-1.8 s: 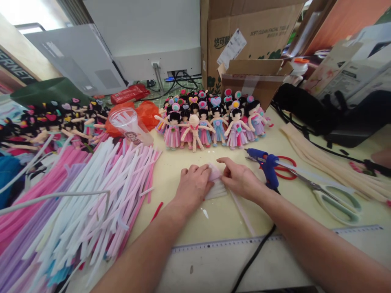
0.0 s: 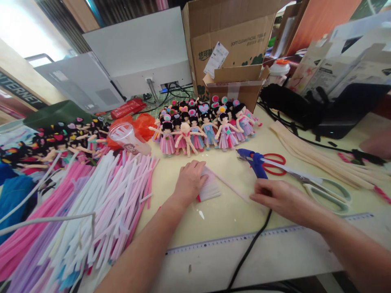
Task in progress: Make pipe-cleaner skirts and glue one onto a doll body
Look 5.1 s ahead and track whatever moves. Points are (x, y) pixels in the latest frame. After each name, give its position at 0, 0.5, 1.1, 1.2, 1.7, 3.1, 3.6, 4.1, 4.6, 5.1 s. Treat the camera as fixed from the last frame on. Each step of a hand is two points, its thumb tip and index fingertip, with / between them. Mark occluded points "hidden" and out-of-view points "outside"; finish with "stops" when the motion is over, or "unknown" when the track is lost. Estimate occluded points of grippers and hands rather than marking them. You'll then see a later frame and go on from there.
blue hot glue gun: (255, 160) (254, 159) (238, 161) (233, 163) (227, 167) (228, 166) (229, 167) stops
pale pink pipe cleaner: (231, 188) (232, 191) (233, 188) (233, 187) (239, 188) (239, 188) stops
right hand: (252, 194)/(263, 199) (241, 165)/(249, 164) (228, 169)/(226, 168) (224, 170)/(223, 171) (218, 172)/(220, 174) (219, 172)/(227, 177) (221, 172)/(228, 176) (222, 173)/(227, 177) stops

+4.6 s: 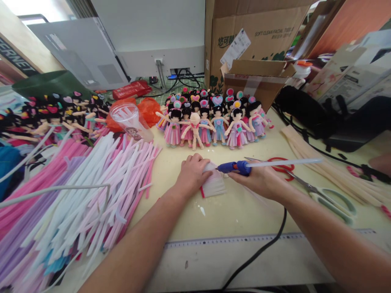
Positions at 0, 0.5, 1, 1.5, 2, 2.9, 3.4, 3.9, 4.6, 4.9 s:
blue hot glue gun: (239, 168) (240, 169) (240, 169) (271, 160) (265, 167) stops
pale pink pipe cleaner: (246, 190) (246, 191) (246, 191) (241, 186) (242, 186) (223, 175) (216, 172) stops
right hand: (230, 172)/(233, 175) (231, 173)/(231, 175) (233, 174)/(233, 178) (256, 164)/(257, 170) unknown

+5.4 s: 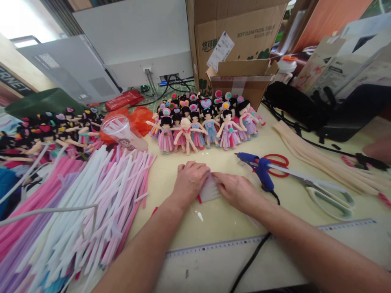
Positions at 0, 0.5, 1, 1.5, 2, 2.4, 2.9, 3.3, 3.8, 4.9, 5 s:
blue hot glue gun: (258, 166) (258, 166) (258, 166) (258, 166) (258, 166) (258, 166) (259, 164) (254, 160) (242, 166) stops
pink and white pipe-cleaner skirt panel: (209, 188) (210, 186) (210, 187) (206, 186) (209, 187) (202, 174) (216, 189) (213, 188) stops
pale pink pipe cleaner: (211, 176) (216, 179) (233, 197) (232, 198) (228, 197) (229, 201) (207, 175) (191, 158) stops
left hand: (209, 174)/(210, 172) (208, 175)/(210, 173) (209, 181)/(212, 167) (194, 162)/(191, 167) (205, 180)/(201, 185) (222, 195)/(221, 191) (217, 181)/(218, 183) (209, 166)/(206, 167) (206, 167)/(205, 170) stops
right hand: (220, 184)/(213, 182) (221, 183)/(214, 175) (232, 188)/(223, 178) (231, 192)/(232, 194) (231, 194)/(231, 191) (230, 195)/(233, 195) (251, 172)/(258, 170) (249, 170)/(243, 167) (234, 173)/(241, 181) stops

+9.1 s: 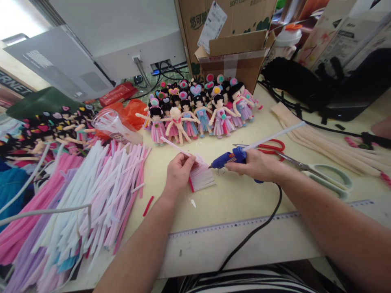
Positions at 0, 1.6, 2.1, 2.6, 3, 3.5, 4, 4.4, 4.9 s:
blue hot glue gun: (233, 157) (252, 154) stops
pale pink pipe cleaner: (178, 148) (185, 151) (190, 153) (216, 152) (219, 152) (223, 165) (224, 169) (225, 172) (224, 174)
left hand: (196, 156)/(194, 161) (199, 161)/(200, 165) (202, 163)/(203, 164) (202, 170)/(204, 170) stops
right hand: (227, 165)/(233, 172) (261, 173)/(275, 178) (206, 167)/(202, 163) (210, 163)/(208, 165) (212, 164)/(209, 166) (213, 169)/(211, 172) (213, 170)/(212, 173) stops

